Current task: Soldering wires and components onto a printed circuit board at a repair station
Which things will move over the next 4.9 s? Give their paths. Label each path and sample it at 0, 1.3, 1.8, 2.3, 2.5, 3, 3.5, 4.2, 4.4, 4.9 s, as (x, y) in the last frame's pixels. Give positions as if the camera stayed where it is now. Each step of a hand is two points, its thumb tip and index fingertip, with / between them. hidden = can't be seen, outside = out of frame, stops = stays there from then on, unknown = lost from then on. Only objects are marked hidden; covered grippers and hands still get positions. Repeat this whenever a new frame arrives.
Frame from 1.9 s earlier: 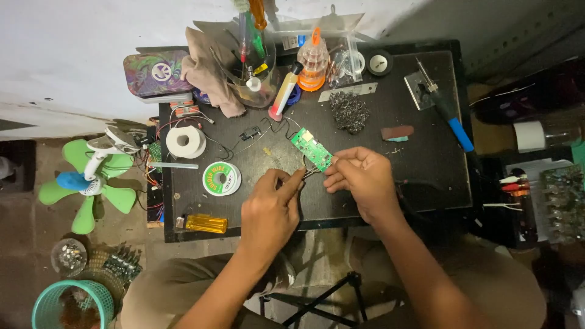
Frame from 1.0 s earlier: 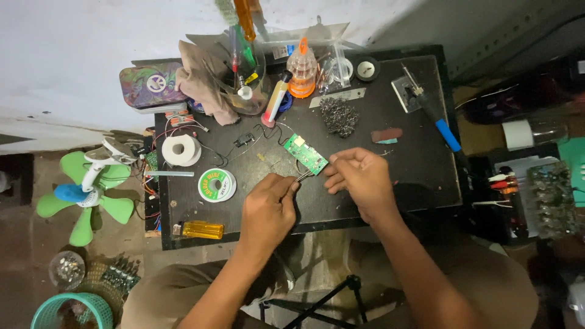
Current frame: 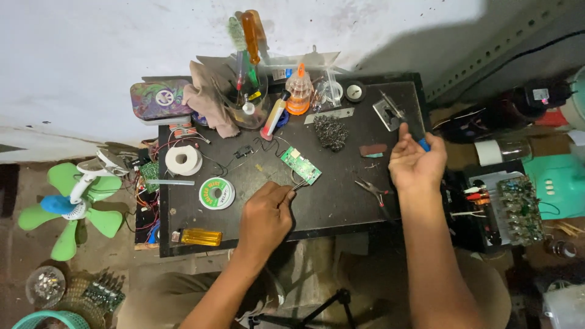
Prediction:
blue-handled soldering iron: (409, 125) (366, 185) (363, 186) (363, 187) (363, 189) (362, 187) (367, 192) (365, 187) stops
right hand: (427, 132)/(416, 140) (349, 190)/(352, 181) (346, 193)/(349, 181) (344, 193)/(347, 182) (344, 194)/(347, 183) (344, 193)/(347, 181) (347, 197)/(349, 184) (346, 192)/(348, 182) stops

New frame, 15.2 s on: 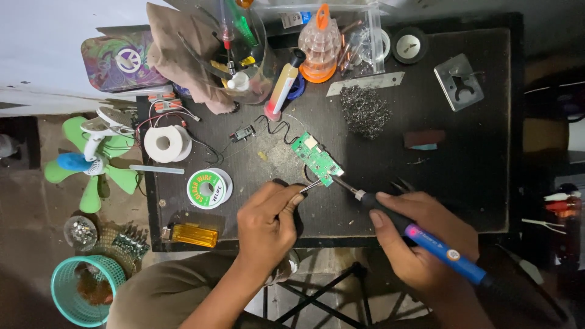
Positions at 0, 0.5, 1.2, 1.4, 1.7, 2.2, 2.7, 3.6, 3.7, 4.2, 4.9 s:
green circuit board: (317, 158) (317, 158) (317, 159) (317, 159) (317, 159) (318, 160) (320, 162) (327, 193) (323, 196) (333, 240) (359, 295)
blue-handled soldering iron: (405, 227) (402, 224) (398, 228) (397, 229) (398, 229) (397, 230) (441, 223) (453, 247) (451, 242) (439, 250) outside
metal tweezers: (308, 187) (307, 187) (306, 188) (306, 188) (306, 188) (306, 188) (305, 191) (299, 228) (296, 231) (298, 291) outside
left hand: (292, 196)/(304, 190) (294, 195)/(305, 190) (292, 195)/(304, 190) (289, 196)/(304, 190) (294, 195)/(304, 189) (292, 196)/(303, 189) (295, 197)/(303, 191) (291, 234)/(301, 228) (289, 235)/(299, 230) (291, 292)/(307, 275) outside/(324, 310)
right hand: (372, 214)/(379, 198) (372, 212)/(378, 199) (367, 216)/(374, 201) (370, 216)/(376, 203) (368, 217)/(374, 203) (367, 218)/(372, 202) (419, 207)/(423, 192) (432, 225)/(433, 214) (432, 220)/(432, 209) (403, 259)/(430, 207) (353, 314)/outside

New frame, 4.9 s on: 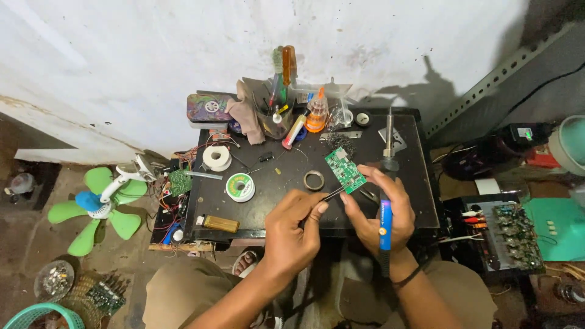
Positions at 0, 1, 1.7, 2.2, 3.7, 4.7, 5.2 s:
green circuit board: (346, 170) (363, 169) (355, 177) (361, 190) (373, 187) stops
blue-handled soldering iron: (388, 183) (411, 170) (404, 175) (416, 182) (436, 192) stops
metal tweezers: (329, 196) (326, 204) (325, 216) stops
left hand: (321, 204)/(329, 194) (319, 211)/(320, 206) (349, 208)/(325, 156) (358, 210)/(349, 181) (360, 201)/(355, 168) (362, 196)/(356, 164) (364, 195)/(360, 162)
right hand: (344, 194)/(375, 174) (391, 181)/(408, 150) (384, 193)/(401, 156) (385, 195)/(404, 167) (405, 191)/(425, 172) (408, 199)/(433, 183) (406, 194)/(427, 176)

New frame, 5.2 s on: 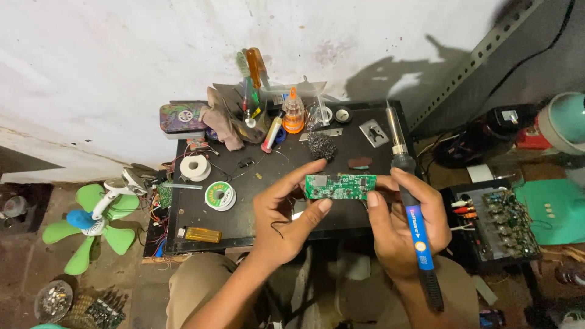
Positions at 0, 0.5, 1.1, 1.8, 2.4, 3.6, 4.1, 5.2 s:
green circuit board: (340, 186) (344, 182) (328, 171) (336, 169) (329, 159) (359, 141) (359, 141) (344, 153)
blue-handled soldering iron: (408, 190) (408, 185) (395, 180) (397, 181) (465, 164) (344, 181) (238, 219) (286, 236)
left hand: (328, 200)/(323, 165) (319, 197)/(315, 162) (304, 186)/(298, 165) (314, 188)/(307, 169) (320, 166)/(312, 155) (326, 183)/(331, 167) (228, 218)/(247, 208) (287, 242)/(280, 269)
right hand: (375, 194)/(394, 174) (378, 187)/(396, 166) (363, 184)/(381, 161) (356, 182)/(384, 158) (482, 162)/(462, 137) (355, 169)/(345, 168) outside (348, 168)/(346, 165)

